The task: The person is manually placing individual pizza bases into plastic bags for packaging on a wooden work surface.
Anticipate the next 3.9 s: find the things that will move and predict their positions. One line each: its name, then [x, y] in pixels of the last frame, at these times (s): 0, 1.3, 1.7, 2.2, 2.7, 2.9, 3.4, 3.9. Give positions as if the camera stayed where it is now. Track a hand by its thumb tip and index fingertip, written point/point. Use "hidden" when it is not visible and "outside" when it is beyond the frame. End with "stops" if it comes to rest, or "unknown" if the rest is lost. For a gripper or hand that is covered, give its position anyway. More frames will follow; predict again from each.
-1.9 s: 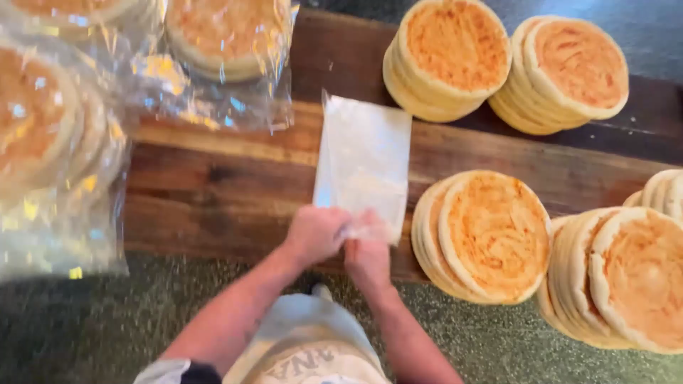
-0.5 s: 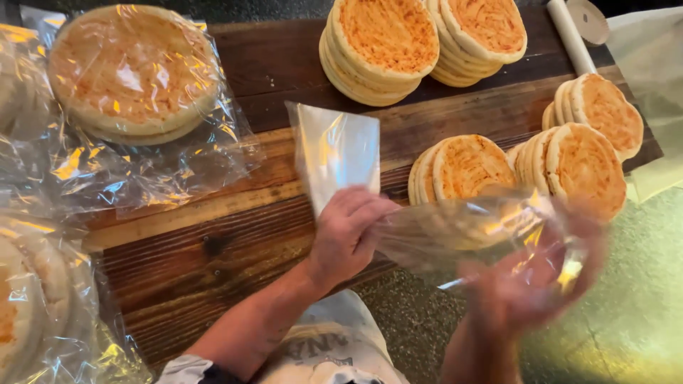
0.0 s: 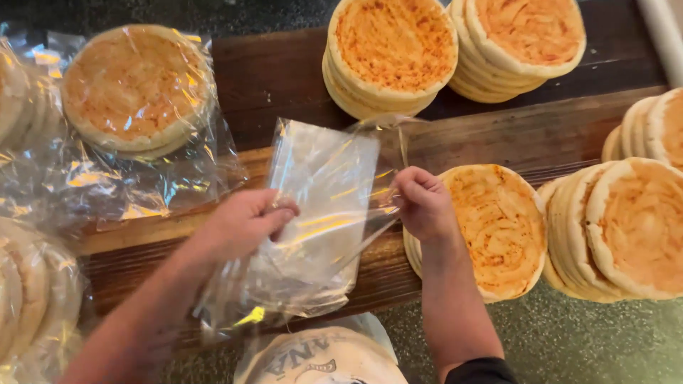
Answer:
pizza base with tomato sauce: [489, 229] [489, 229] [489, 229] [406, 244] [308, 284] [308, 284] [297, 259] [33, 198]
clear plastic bag: [315, 229] [305, 211] [313, 186] [315, 187] [301, 180] [300, 193] [310, 252] [29, 140]
left hand: [289, 212]/[285, 226] [300, 235]/[306, 229] [289, 221]/[299, 213] [314, 212]/[316, 216] [272, 239]/[271, 240] [240, 258]/[235, 254] [223, 303]/[232, 309] outside
right hand: [400, 182]/[397, 183] [352, 224]/[350, 221] [450, 193]/[454, 157] [444, 213]/[452, 200] [352, 226]/[365, 207] [371, 240]/[373, 239] [401, 288]/[395, 287] outside

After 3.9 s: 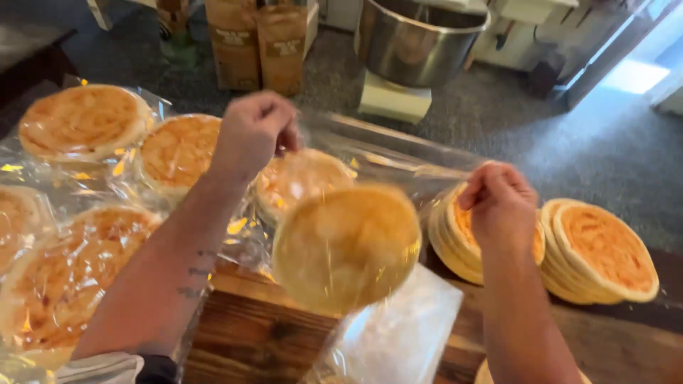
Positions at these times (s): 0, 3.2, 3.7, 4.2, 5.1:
pizza base with tomato sauce: [347, 247] [318, 193] stops
clear plastic bag: [354, 219] [310, 210] stops
clear plastic bag: hidden hidden [388, 319] [382, 316] [481, 306]
pack of clear plastic bags: [395, 331] [395, 331] [396, 321] [399, 301] [399, 301]
left hand: [290, 111]/[297, 123] [438, 355]/[441, 303] [402, 382]/[397, 377] outside/[372, 342] [424, 322]/[431, 307]
right hand: [483, 169]/[482, 178] outside/[654, 360] outside outside/[389, 376] [567, 338]/[556, 319]

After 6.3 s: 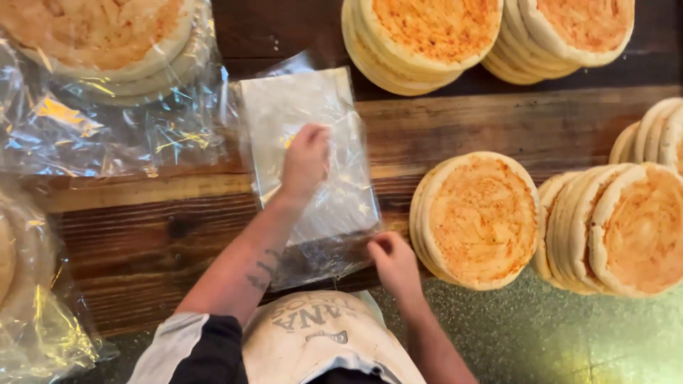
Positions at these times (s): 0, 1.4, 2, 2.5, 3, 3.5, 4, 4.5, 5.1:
pizza base with tomato sauce: [481, 219] [476, 235] [317, 245] [318, 238] [254, 84] outside outside [90, 26] [90, 26]
clear plastic bag: [307, 171] [316, 163] [300, 129] [315, 208] [251, 29] [40, 17] [80, 16] [103, 68] [103, 68]
clear plastic bag: hidden hidden hidden hidden hidden hidden hidden [283, 153] [315, 156]
left hand: [328, 138]/[332, 139] [325, 166]/[323, 158] [274, 197]/[277, 191] [252, 284]/[250, 301] outside outside [128, 92]/[90, 38] [281, 240]/[283, 214] [349, 239]/[348, 221]
right hand: [368, 241]/[377, 239] [479, 195]/[493, 182] [378, 193]/[383, 193] [390, 289]/[391, 293] outside [241, 99]/[235, 86] outside [291, 102]/[289, 113] [355, 212]/[365, 189]

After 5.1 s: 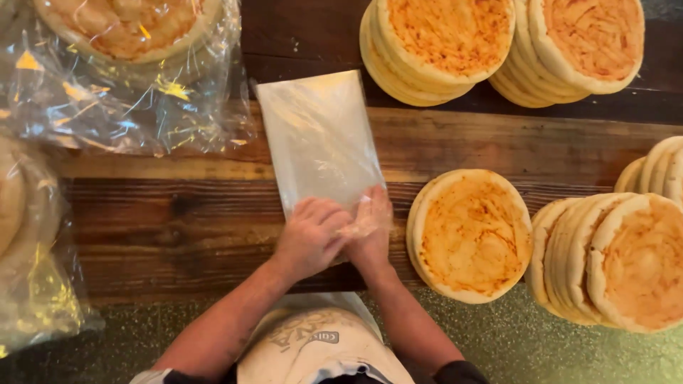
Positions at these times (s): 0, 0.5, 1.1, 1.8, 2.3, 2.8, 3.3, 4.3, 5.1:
clear plastic bag: [322, 155] [315, 166] [380, 283] [330, 171] [316, 148] [313, 151] [320, 154] [318, 162] [317, 159]
left hand: [346, 238]/[347, 220] [307, 241]/[293, 198] [306, 231]/[323, 218] [353, 79]/[371, 77] [345, 228]/[340, 225] [351, 239]/[344, 230] [349, 221]/[344, 226] [323, 166]/[325, 171] [328, 226]/[325, 223]
right hand: [356, 215]/[368, 193] [322, 234]/[325, 234] [436, 328]/[465, 316] [427, 205]/[421, 209] [380, 235]/[379, 239] [382, 260]/[381, 259] [370, 257]/[367, 258] [361, 238]/[364, 255] [358, 231]/[353, 206]

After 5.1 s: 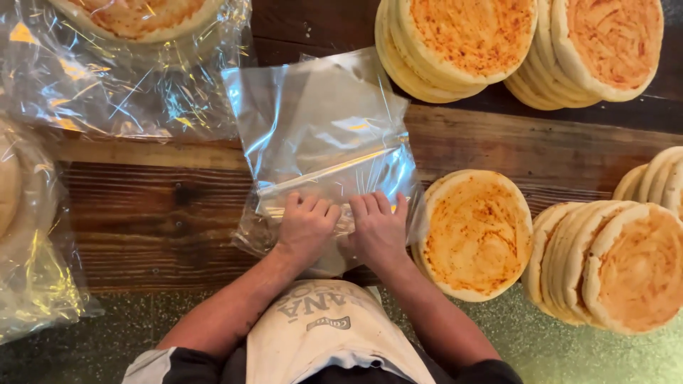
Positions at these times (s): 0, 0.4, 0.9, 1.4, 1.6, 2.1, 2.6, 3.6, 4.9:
pizza base with tomato sauce: [475, 235] [475, 235] [475, 235] [501, 257] [417, 257] [324, 246] [336, 230] outside outside
clear plastic bag: [323, 155] [328, 172] [328, 164] [327, 168] [320, 158] [322, 144] [329, 189] outside [170, 27]
clear plastic bag: hidden hidden hidden hidden hidden hidden [319, 147] [319, 147] [342, 150]
left hand: [331, 222]/[329, 220] [271, 202]/[272, 202] [321, 176]/[317, 180] [334, 173]/[339, 165] [338, 172]/[344, 169] [311, 199]/[309, 198] [259, 280]/[258, 285] outside [363, 228]/[359, 214]
right hand: [361, 228]/[358, 204] [405, 208]/[409, 206] [397, 223]/[417, 201] [546, 249]/[554, 226] [489, 260]/[498, 240] [382, 214]/[408, 200] [392, 295]/[394, 303] [270, 34]/[276, 34] [399, 250]/[398, 249]

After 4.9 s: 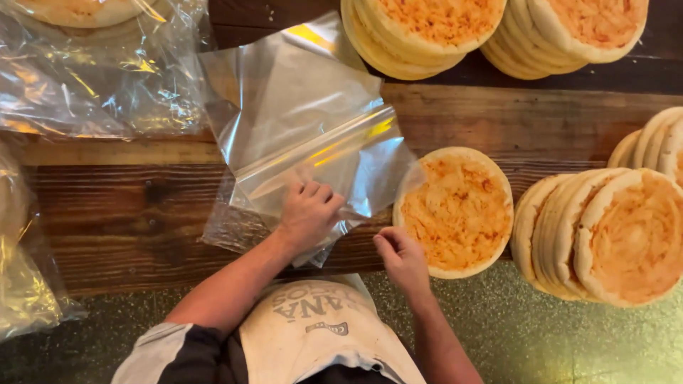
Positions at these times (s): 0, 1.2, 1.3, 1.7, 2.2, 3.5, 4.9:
pizza base with tomato sauce: [454, 212] [454, 212] [454, 212] [454, 212] [454, 212] [449, 213] [304, 216]
clear plastic bag: [304, 139] [308, 116] [309, 116] [313, 118] [305, 120] [306, 142] [300, 130]
left hand: [340, 218]/[333, 204] [346, 198]/[336, 197] [344, 195]/[334, 196] [347, 207]/[345, 196] [317, 159]/[318, 162] [292, 159]/[298, 157] [233, 204]/[222, 196]
right hand: [376, 238]/[375, 237] [358, 231]/[360, 228] [358, 228]/[360, 225] [355, 196]/[350, 197] [349, 183]/[340, 211] [465, 192]/[503, 164] [376, 209]/[379, 210]

